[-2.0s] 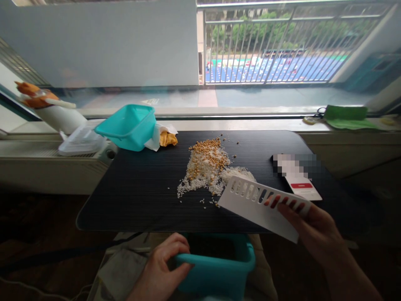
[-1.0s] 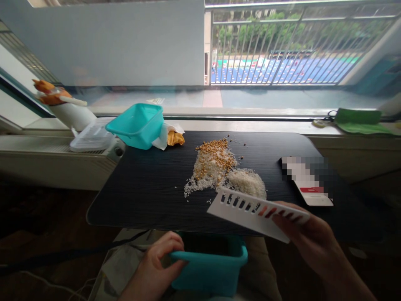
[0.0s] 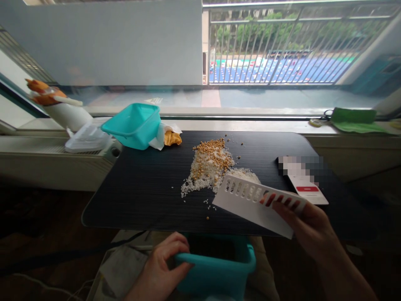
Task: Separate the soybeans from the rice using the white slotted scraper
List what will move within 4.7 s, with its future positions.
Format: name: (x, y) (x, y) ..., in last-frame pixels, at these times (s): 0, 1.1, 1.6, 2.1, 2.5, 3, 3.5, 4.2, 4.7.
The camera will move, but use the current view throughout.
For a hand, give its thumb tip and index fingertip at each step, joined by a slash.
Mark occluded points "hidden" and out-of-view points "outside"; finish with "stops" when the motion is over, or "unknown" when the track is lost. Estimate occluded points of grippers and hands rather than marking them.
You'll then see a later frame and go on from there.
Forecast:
white slotted scraper: (258, 205) (249, 182) (252, 191) (254, 196) (251, 197) (251, 201) (242, 201) (251, 194) (248, 197)
teal plastic bin: (215, 267) (214, 262) (213, 264) (213, 265) (214, 264) (214, 265) (211, 265) (206, 263) (208, 264)
left hand: (189, 259)/(190, 268) (185, 259)/(189, 265) (186, 258)/(189, 265) (187, 259)/(189, 265) (187, 258)/(190, 265) (188, 259)/(190, 267) (185, 258)/(187, 264) (179, 258)/(181, 264) (182, 258)/(185, 264)
right hand: (273, 203)/(266, 199) (259, 177)/(256, 176) (263, 187)/(259, 185) (265, 191)/(263, 189) (264, 191)/(261, 189) (265, 193)/(260, 192) (256, 196)/(251, 195) (263, 191)/(259, 188) (262, 192)/(257, 191)

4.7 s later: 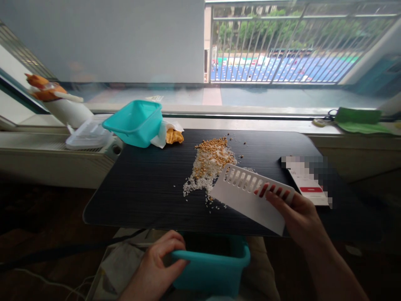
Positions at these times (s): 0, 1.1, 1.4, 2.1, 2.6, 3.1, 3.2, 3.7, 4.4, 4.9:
white slotted scraper: (252, 196) (243, 225) (226, 209) (251, 181) (223, 172) (230, 182) (230, 184) (234, 194) (219, 209) (244, 202)
teal plastic bin: (210, 263) (211, 264) (210, 263) (211, 262) (211, 262) (211, 262) (210, 262) (210, 262) (199, 261) (204, 262)
left hand: (184, 257)/(187, 263) (184, 257)/(185, 264) (184, 257)/(187, 263) (184, 257)/(186, 262) (182, 258)/(188, 260) (183, 259)/(188, 260) (183, 258)/(188, 261) (184, 257)/(188, 263) (173, 256)/(175, 261) (178, 256)/(179, 263)
right hand: (266, 192)/(261, 191) (258, 220)/(252, 214) (241, 212)/(237, 205) (261, 185)/(259, 178) (235, 177)/(229, 173) (240, 187)/(235, 183) (241, 189)/(235, 185) (247, 199)/(240, 196) (234, 212)/(227, 210) (256, 204)/(254, 199)

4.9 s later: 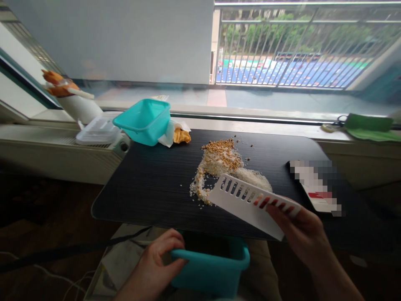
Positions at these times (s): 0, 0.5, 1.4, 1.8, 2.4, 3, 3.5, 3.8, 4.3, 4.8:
white slotted scraper: (253, 204) (250, 202) (247, 208) (238, 226) (266, 207) (256, 222) (253, 195) (249, 195) (249, 198) (245, 200)
right hand: (266, 207)/(263, 202) (263, 204)/(259, 200) (263, 209)/(257, 205) (256, 221)/(248, 219) (281, 203)/(275, 200) (276, 221)/(267, 218) (265, 187)/(262, 186) (262, 187)/(258, 188) (263, 192)/(260, 192) (260, 193)/(257, 192)

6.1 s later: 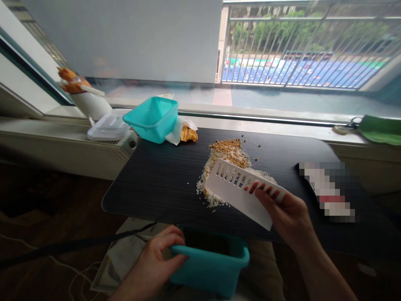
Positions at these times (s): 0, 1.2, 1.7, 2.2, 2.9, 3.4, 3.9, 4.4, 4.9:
white slotted scraper: (243, 191) (242, 197) (246, 203) (246, 204) (244, 209) (269, 215) (254, 194) (252, 192) (250, 186)
right hand: (254, 189)/(249, 187) (255, 194)/(248, 192) (259, 201)/(253, 198) (260, 204)/(254, 200) (258, 213)/(252, 209) (281, 211)/(277, 209) (268, 187)/(265, 187) (265, 184)/(262, 185) (264, 178)/(260, 179)

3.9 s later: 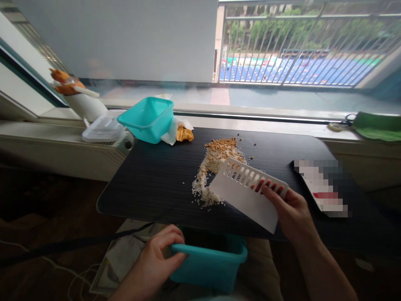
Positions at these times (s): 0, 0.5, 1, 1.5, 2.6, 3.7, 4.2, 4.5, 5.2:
white slotted scraper: (248, 192) (246, 190) (245, 184) (248, 192) (225, 216) (239, 178) (226, 173) (229, 179) (229, 191)
teal plastic bin: (208, 258) (209, 258) (208, 258) (208, 259) (198, 256) (203, 255) stops
left hand: (182, 251)/(184, 257) (183, 250)/(185, 257) (181, 252)/(184, 257) (182, 251)/(184, 256) (175, 247)/(177, 252) (180, 247)/(181, 254) stops
right hand: (262, 185)/(259, 185) (259, 183)/(256, 183) (258, 177)/(255, 178) (263, 183)/(259, 184) (238, 224)/(232, 217) (248, 180)/(243, 175) (238, 178)/(232, 175) (241, 184)/(235, 180) (242, 195)/(234, 192)

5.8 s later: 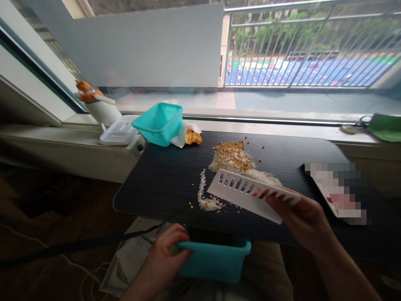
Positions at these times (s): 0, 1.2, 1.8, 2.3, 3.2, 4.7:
white slotted scraper: (251, 195) (255, 211) (249, 205) (248, 207) (265, 201) (265, 211)
teal plastic bin: (213, 255) (212, 264) (213, 258) (213, 258) (218, 259) (220, 259)
left hand: (189, 247)/(191, 252) (180, 263)/(185, 268) (185, 254)/(188, 259) (185, 254)/(188, 259) (190, 256)/(193, 260) (192, 255)/(196, 261)
right hand: (262, 198)/(256, 194) (266, 206)/(260, 202) (263, 196)/(256, 197) (262, 198)/(255, 199) (282, 195)/(275, 195) (284, 202)/(277, 200)

